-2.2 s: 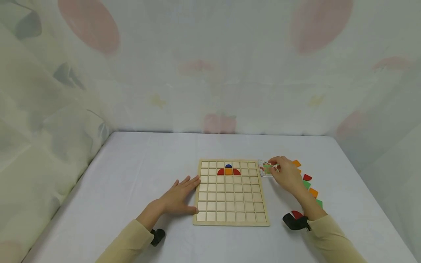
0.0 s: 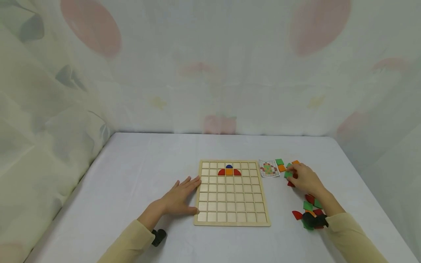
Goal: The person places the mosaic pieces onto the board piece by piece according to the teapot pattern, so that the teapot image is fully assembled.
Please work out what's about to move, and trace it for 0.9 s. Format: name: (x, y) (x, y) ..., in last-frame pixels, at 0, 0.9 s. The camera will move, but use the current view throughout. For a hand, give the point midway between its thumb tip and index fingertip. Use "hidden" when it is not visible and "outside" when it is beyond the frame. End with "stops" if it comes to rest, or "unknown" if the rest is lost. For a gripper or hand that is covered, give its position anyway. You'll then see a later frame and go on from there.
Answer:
green square tile: (288, 175) (268, 169)
right hand: (284, 176) (263, 171)

